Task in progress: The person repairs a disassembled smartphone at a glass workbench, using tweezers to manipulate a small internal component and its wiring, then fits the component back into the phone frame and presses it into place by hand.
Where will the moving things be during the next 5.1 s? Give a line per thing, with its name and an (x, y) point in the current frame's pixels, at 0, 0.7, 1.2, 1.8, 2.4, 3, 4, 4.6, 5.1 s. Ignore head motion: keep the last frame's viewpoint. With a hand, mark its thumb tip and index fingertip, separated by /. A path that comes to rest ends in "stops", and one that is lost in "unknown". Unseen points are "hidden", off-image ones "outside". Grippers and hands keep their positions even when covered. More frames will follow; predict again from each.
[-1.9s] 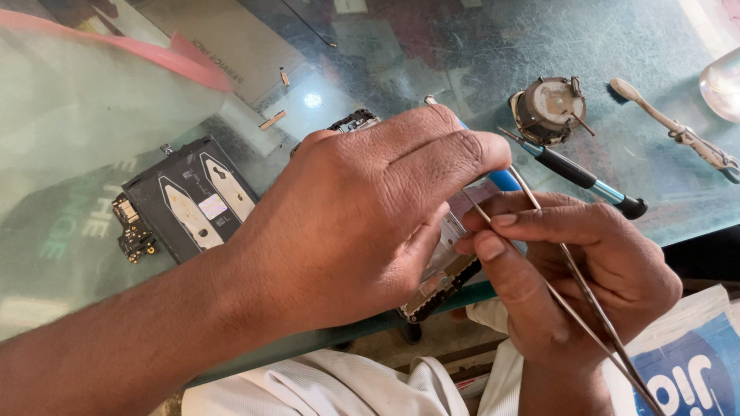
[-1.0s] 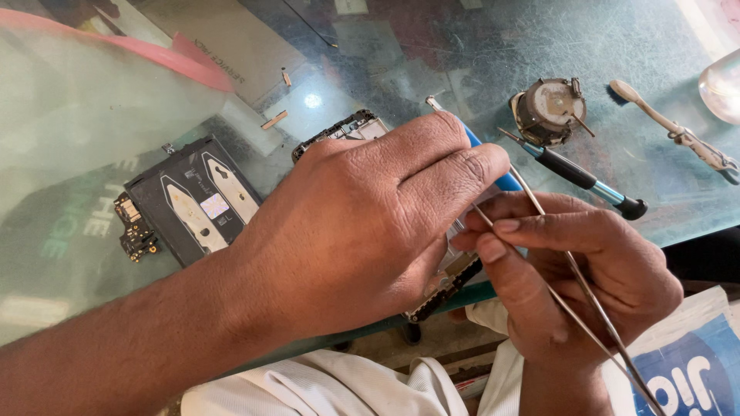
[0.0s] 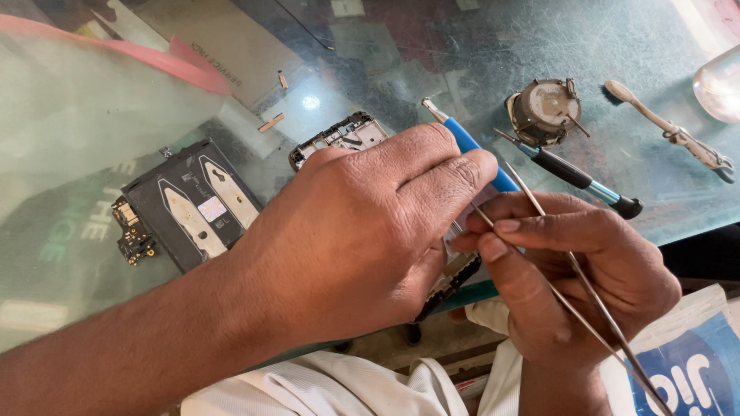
metal tweezers: (576, 295) (560, 290) (553, 291) (556, 291) (560, 293) (586, 276) (570, 279) (562, 280) (564, 281)
black phone speaker module: hidden (443, 205) (439, 204) (445, 205) (441, 195) (426, 158) (402, 145) (399, 138) (419, 176)
left hand: (436, 244)/(485, 156) (441, 222)/(473, 166) (444, 227)/(463, 168) (456, 233)/(468, 189) (442, 217)/(469, 160) (431, 167)/(463, 109) (423, 131)/(471, 97) (441, 125)/(470, 85) (418, 193)/(466, 135)
right hand: (495, 223)/(512, 227) (483, 219)/(513, 215) (473, 221)/(502, 230) (479, 226)/(511, 226) (484, 231)/(515, 231) (519, 223)/(547, 214) (497, 223)/(521, 220) (493, 238)/(518, 223) (496, 241)/(519, 232)

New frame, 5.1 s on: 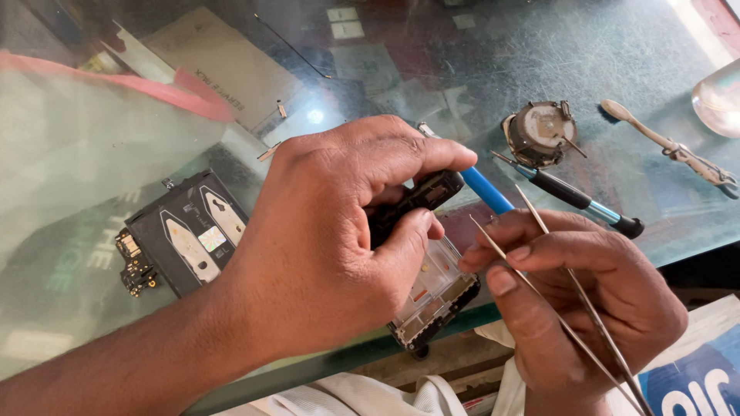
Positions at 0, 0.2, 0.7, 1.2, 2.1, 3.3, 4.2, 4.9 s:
metal tweezers: (567, 303) (562, 299) (549, 303) (549, 306) (550, 306) (550, 308) (541, 306) (542, 310)
black phone speaker module: (416, 200) (420, 211) (422, 223) (423, 226) (424, 226) (435, 230) (434, 234) (433, 236)
left hand: (416, 217)/(461, 160) (426, 231)/(467, 169) (429, 241)/(469, 196) (432, 242)/(466, 198) (439, 240)/(468, 199) (439, 241)/(451, 209) (446, 247)/(459, 216) (445, 249)/(449, 215)
right hand: (497, 261)/(520, 252) (487, 257)/(517, 244) (471, 246)/(499, 242) (473, 250)/(499, 247) (473, 253)/(500, 249) (471, 249)/(500, 248) (468, 246)/(495, 248) (466, 256)/(499, 258)

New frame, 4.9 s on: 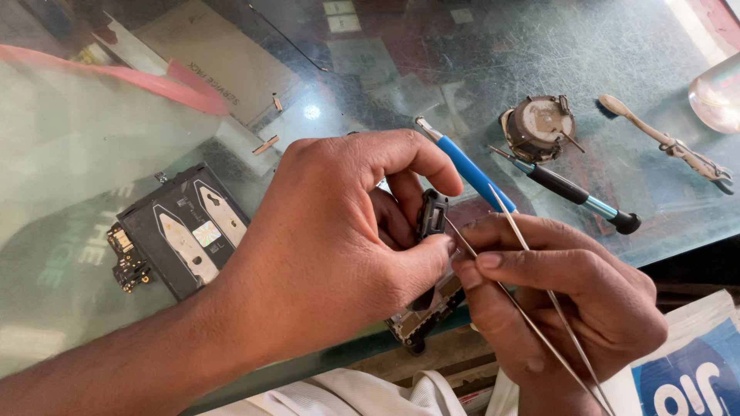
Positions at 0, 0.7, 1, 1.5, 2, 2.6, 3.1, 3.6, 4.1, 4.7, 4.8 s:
metal tweezers: (539, 305) (534, 300) (526, 302) (513, 311) (518, 312) (533, 308) (549, 306) (537, 311) (554, 305) (543, 307) (541, 309)
black phone speaker module: (430, 231) (430, 233) (431, 253) (437, 270) (438, 263) (439, 264) (442, 257) (444, 267) (441, 259) (432, 268) (432, 272)
left hand: (443, 244)/(447, 210) (448, 247)/(451, 211) (458, 249)/(453, 206) (462, 247)/(456, 208) (449, 197)/(473, 188) (456, 203)/(474, 196) (449, 214)/(470, 178) (449, 204)/(470, 210) (455, 210)/(474, 207) (448, 208)/(464, 214) (448, 211)/(469, 216)
right hand: (464, 252)/(496, 253) (461, 252)/(487, 247) (455, 266)/(480, 255) (447, 270)/(476, 262) (455, 265)/(482, 264) (466, 276)/(492, 264) (468, 252)/(499, 249) (467, 285)/(490, 270) (476, 268)/(511, 265) (461, 273)/(490, 268) (460, 277)/(485, 267)

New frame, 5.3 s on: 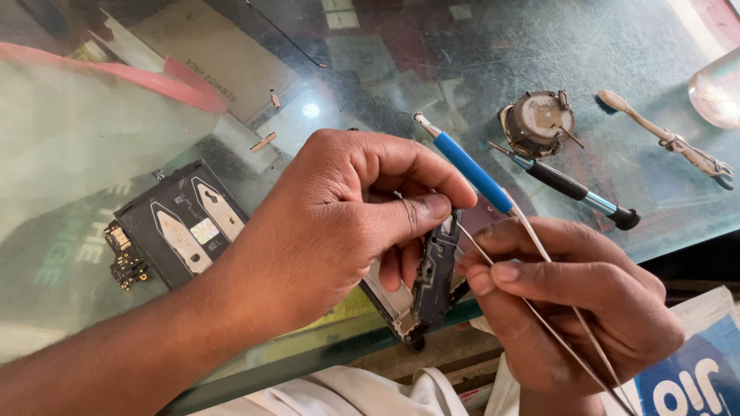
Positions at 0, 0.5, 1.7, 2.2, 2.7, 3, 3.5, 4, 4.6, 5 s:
metal tweezers: (555, 307) (551, 310) (570, 313) (554, 299) (561, 303) (587, 288) (622, 279) (622, 332) (563, 320) (628, 342)
black phone speaker module: (436, 266) (424, 284) (427, 285) (442, 283) (487, 256) (492, 231) (493, 223) (485, 208) (482, 218) (492, 217)
left hand: (449, 200)/(470, 210) (452, 218)/(466, 233) (447, 230)/(457, 216) (448, 236)/(461, 231) (439, 236)/(456, 212) (440, 243)/(476, 210) (446, 240)/(473, 196) (445, 233)/(459, 189) (443, 247)/(458, 198) (453, 248)/(462, 196)
right hand: (472, 271)/(510, 265) (457, 275)/(493, 264) (504, 299)/(528, 282) (509, 289)/(526, 268) (492, 288)/(520, 256) (526, 250)/(545, 237) (664, 304)/(609, 268) (686, 360)/(653, 291) (622, 343)/(568, 318) (576, 356)/(582, 308)

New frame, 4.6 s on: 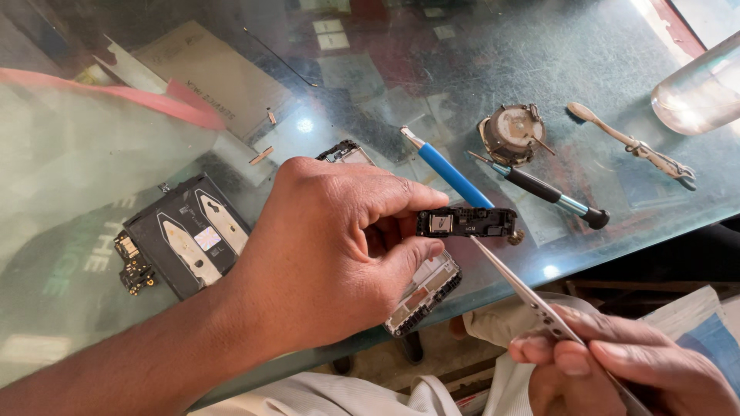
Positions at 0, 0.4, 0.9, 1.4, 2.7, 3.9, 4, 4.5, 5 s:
metal tweezers: (553, 321) (608, 336) (561, 332) (698, 328) hidden hidden (499, 301) (493, 300) (491, 298)
black phone speaker module: (466, 222) (474, 220) (484, 230) (471, 224) (461, 218) (474, 231) (468, 230) (464, 231) (462, 235)
left hand: (431, 250)/(443, 204) (440, 250)/(447, 201) (450, 253)/(459, 206) (449, 246)/(461, 193) (430, 248)/(438, 199) (444, 259)/(452, 212) (441, 260)/(451, 211) (442, 258)/(455, 209) (446, 266)/(457, 213)
right hand: (610, 341)/(558, 320) (563, 352)/(567, 306) (519, 339)/(548, 317) (710, 357)/(703, 324) unknown

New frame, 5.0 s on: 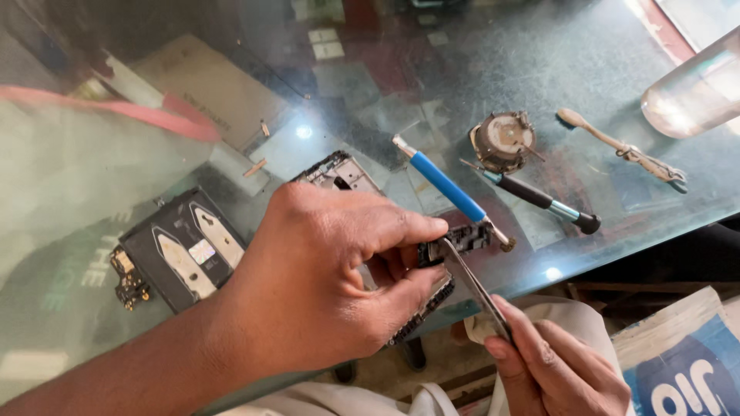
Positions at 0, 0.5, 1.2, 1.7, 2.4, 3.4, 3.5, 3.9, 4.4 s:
metal tweezers: (488, 303) (493, 304) (683, 340) (654, 223) (575, 208) (411, 187) stops
black phone speaker module: (454, 243) (451, 244) (475, 232) (483, 237) (408, 103) (391, 68) (396, 71) (394, 68) (395, 74)
left hand: (440, 274)/(450, 221) (435, 271)/(446, 228) (439, 232)/(438, 237) (428, 230)/(446, 256) (361, 127)/(363, 120) (342, 93)/(350, 89) (349, 94)/(354, 94) (353, 81)/(356, 85) (361, 77)/(358, 85)
right hand: (530, 345)/(536, 323) (529, 347)/(537, 321) (680, 367)/(608, 334) (543, 248)/(582, 255) (575, 248)/(559, 222) (371, 287)/(380, 253) (358, 284)/(366, 250) (359, 264)/(365, 247) (359, 265)/(369, 248)

